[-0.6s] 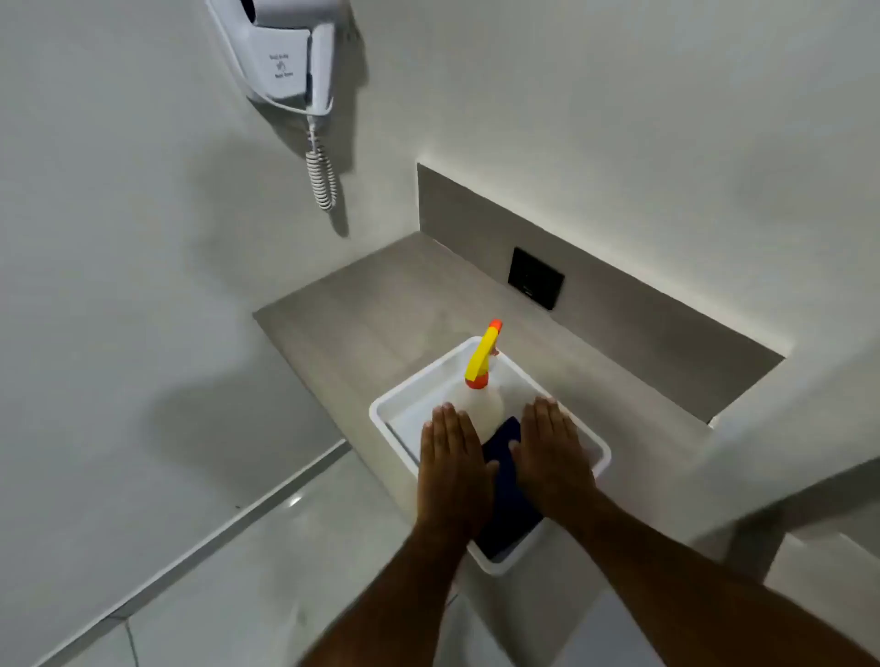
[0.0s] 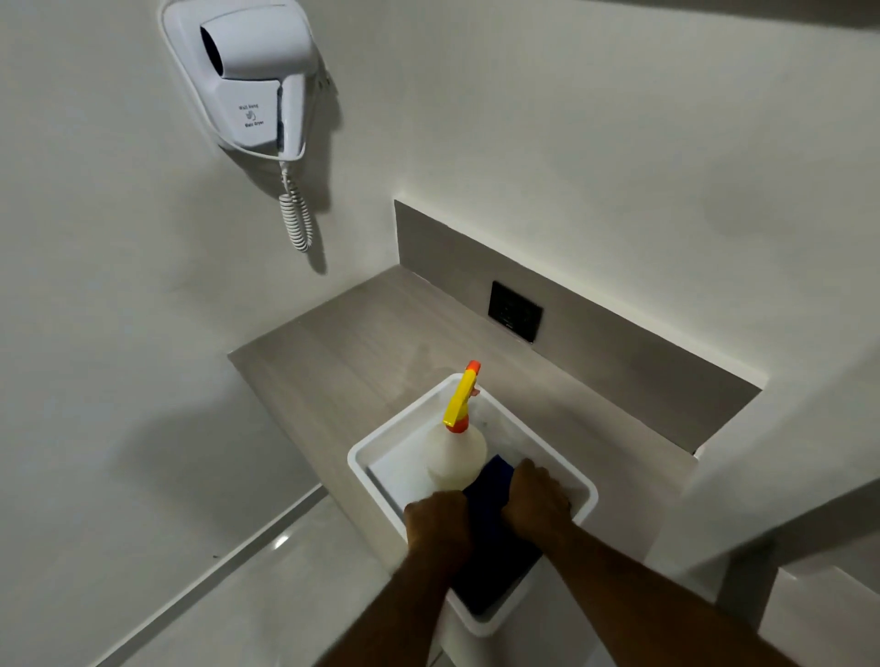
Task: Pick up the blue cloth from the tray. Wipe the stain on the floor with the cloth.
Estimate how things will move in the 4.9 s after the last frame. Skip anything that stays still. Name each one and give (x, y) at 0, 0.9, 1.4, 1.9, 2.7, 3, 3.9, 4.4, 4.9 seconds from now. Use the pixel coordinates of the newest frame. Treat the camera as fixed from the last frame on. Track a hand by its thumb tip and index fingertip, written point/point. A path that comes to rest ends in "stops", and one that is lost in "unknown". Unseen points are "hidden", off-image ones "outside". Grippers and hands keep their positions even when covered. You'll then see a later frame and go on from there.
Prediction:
blue cloth: (491, 534) (13, 652) (190, 664) (308, 645) outside outside outside outside outside
left hand: (464, 525)/(455, 517) (22, 634)/(77, 585) outside outside outside outside outside stops
right hand: (508, 503)/(519, 484) (72, 608)/(93, 555) (228, 650)/(220, 633) (333, 652)/(327, 638) outside/(361, 641) outside outside outside outside

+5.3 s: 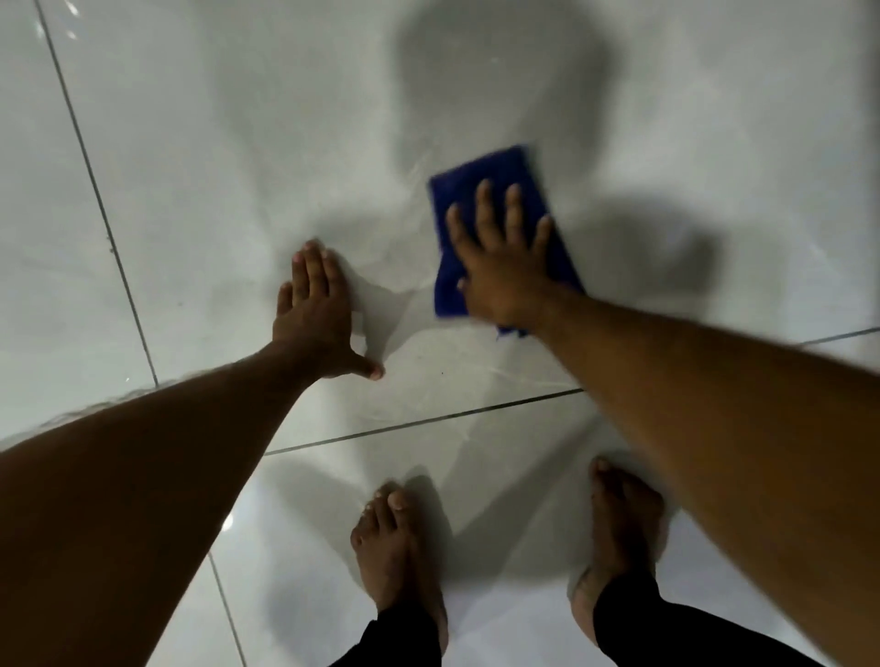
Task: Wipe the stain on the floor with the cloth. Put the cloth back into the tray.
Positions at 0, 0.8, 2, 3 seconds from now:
blue cloth: (499, 241) (501, 364) hidden hidden
left hand: (389, 379)/(325, 250) (393, 363)/(351, 248) unknown
right hand: (457, 280)/(455, 207) (485, 411)/(457, 346) unknown

